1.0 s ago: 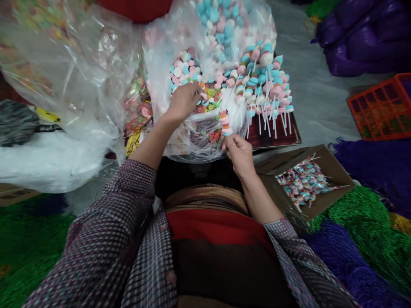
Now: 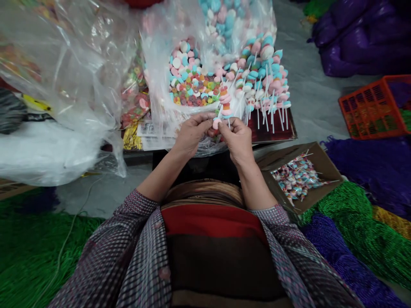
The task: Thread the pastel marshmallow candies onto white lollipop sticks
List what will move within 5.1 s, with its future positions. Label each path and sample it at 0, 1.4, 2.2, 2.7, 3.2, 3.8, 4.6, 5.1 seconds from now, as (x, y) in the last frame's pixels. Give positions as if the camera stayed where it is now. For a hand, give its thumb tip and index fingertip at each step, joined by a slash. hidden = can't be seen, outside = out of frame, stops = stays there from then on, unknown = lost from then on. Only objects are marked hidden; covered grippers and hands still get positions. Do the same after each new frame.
marshmallow candy skewer on white stick: (225, 105) (218, 133) (219, 135) (212, 132) (211, 131) (209, 135) (213, 136) (201, 112)
pink marshmallow: (216, 123) (207, 114) hidden hidden hidden hidden hidden hidden
blue and pink marshmallow: hidden hidden hidden hidden hidden (200, 119) (208, 123) (198, 96)
left hand: (216, 118)/(216, 116) (209, 113)/(209, 112) (210, 123)/(214, 117) (206, 108)/(208, 111) (196, 105)/(209, 113) (207, 116)/(206, 110) (213, 124)/(215, 119) (176, 125)/(174, 119)
right hand: (217, 120)/(221, 127) (221, 147)/(215, 154) (222, 147)/(215, 156) (216, 146)/(216, 153) (217, 145)/(213, 152) (215, 145)/(212, 153) (217, 148)/(218, 159) (197, 136)/(201, 140)

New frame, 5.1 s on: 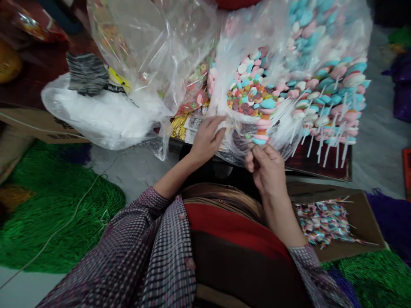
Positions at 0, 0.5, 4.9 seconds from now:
marshmallow candy skewer on white stick: (264, 122) (249, 108) hidden
blue and pink marshmallow: (268, 105) (256, 85) hidden
right hand: (251, 145)/(249, 149) (248, 128)/(235, 135) unknown

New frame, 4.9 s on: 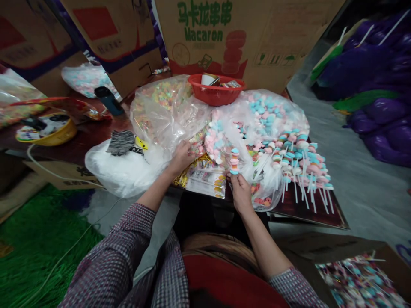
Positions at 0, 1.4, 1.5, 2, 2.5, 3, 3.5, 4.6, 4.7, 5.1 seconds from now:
marshmallow candy skewer on white stick: hidden (233, 165) (234, 164) (235, 161) (236, 158) (263, 169) (243, 158) (250, 166) (250, 166) (255, 166)
clear printed candy wrapper: hidden hidden hidden (217, 168) (220, 169) (238, 176) (228, 175) (230, 185) (231, 185) (234, 183)
large clear bag of gummy candies: (168, 113) (169, 116) (169, 113) (172, 129) stops
left hand: (192, 153)/(193, 151) (184, 125)/(178, 124) (189, 125)/(188, 120) (205, 164)/(204, 162) (208, 162)/(208, 164) (219, 172)/(221, 173) (214, 162)/(215, 158) (241, 183)/(234, 183) (240, 185)/(232, 183) (239, 180)/(225, 188)

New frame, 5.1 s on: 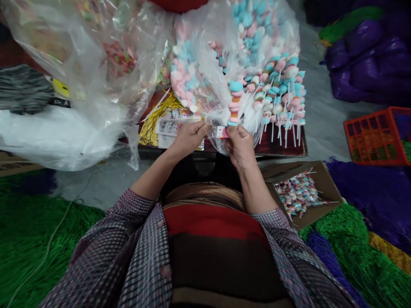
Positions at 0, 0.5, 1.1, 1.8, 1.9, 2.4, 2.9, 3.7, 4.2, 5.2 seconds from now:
marshmallow candy skewer on white stick: (235, 104) (234, 103) (228, 105) (249, 108) (240, 112) (231, 123) (268, 107) (240, 153) (233, 156) (237, 139)
clear printed candy wrapper: (211, 130) (213, 133) (214, 134) (212, 134) (212, 136) (211, 133) (196, 125) (204, 140) (208, 144) (224, 112)
left hand: (217, 124)/(201, 138) (214, 129)/(200, 140) (215, 134)/(208, 138) (206, 132)/(204, 140) (210, 134)/(205, 141) (214, 134)/(202, 143) (196, 126)/(190, 135) (205, 137)/(195, 145) (212, 142)/(202, 146) (245, 134)/(240, 135)
right hand: (226, 124)/(227, 134) (221, 129)/(222, 127) (226, 128)/(227, 120) (241, 134)/(236, 132) (230, 141)/(227, 136) (221, 143)/(219, 141) (253, 140)/(248, 139) (260, 165)/(254, 169) (255, 162)/(249, 161) (245, 157)/(237, 154)

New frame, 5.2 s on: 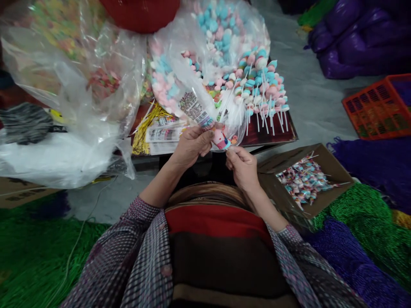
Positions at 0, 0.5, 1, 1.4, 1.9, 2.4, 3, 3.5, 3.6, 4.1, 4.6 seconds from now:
marshmallow candy skewer on white stick: (216, 135) (212, 127) (197, 121) (196, 115) (189, 116) (187, 119) (206, 132) (180, 120) (167, 119) (123, 124) (122, 122)
clear printed candy wrapper: (199, 113) (204, 107) (194, 115) (196, 115) (189, 116) (187, 119) (206, 132) (180, 120) (167, 119) (121, 122) (121, 120)
left hand: (215, 129)/(218, 130) (214, 141)/(214, 143) (205, 122)/(211, 126) (206, 140)/(201, 149) (191, 130)/(202, 126) (204, 131)/(204, 136) (206, 149)/(203, 152) (181, 141)/(175, 148) (169, 136)/(167, 144) (134, 131)/(139, 139) (134, 128)/(140, 138)
right hand: (228, 150)/(223, 149) (220, 149)/(212, 151) (208, 155)/(205, 163) (208, 150)/(206, 158) (205, 148)/(203, 155) (195, 154)/(200, 164) (187, 133)/(194, 136) (165, 128)/(170, 122) (159, 122)/(161, 119) (155, 116)/(153, 119) (162, 111)/(161, 113)

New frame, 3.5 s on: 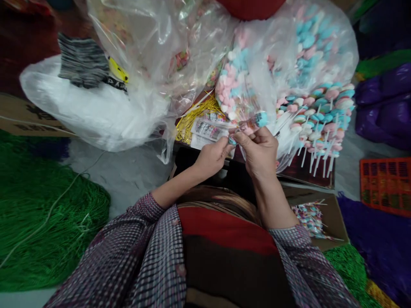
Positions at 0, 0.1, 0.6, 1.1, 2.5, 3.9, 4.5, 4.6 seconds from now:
marshmallow candy skewer on white stick: (249, 127) (233, 119) (183, 104) (184, 101) (194, 106) (242, 124) (258, 137) (262, 144)
clear printed candy wrapper: (249, 127) (233, 119) (182, 101) (183, 99) (194, 106) (244, 123) (258, 137) (262, 144)
gold twist tie: hidden hidden hidden hidden (208, 100) (225, 145) (244, 157) (245, 163)
left hand: (233, 145)/(226, 150) (222, 135)/(219, 144) (188, 114)/(193, 127) (190, 112)/(194, 125) (200, 123)/(201, 132) (235, 138)/(226, 152) (243, 136)/(239, 163) (249, 144)/(239, 170)
right hand: (233, 129)/(235, 123) (227, 119)/(223, 115) (207, 105)/(200, 106) (216, 103)/(211, 104) (214, 106)/(209, 108) (235, 146)/(231, 150) (243, 153)/(246, 160) (245, 156)/(246, 162)

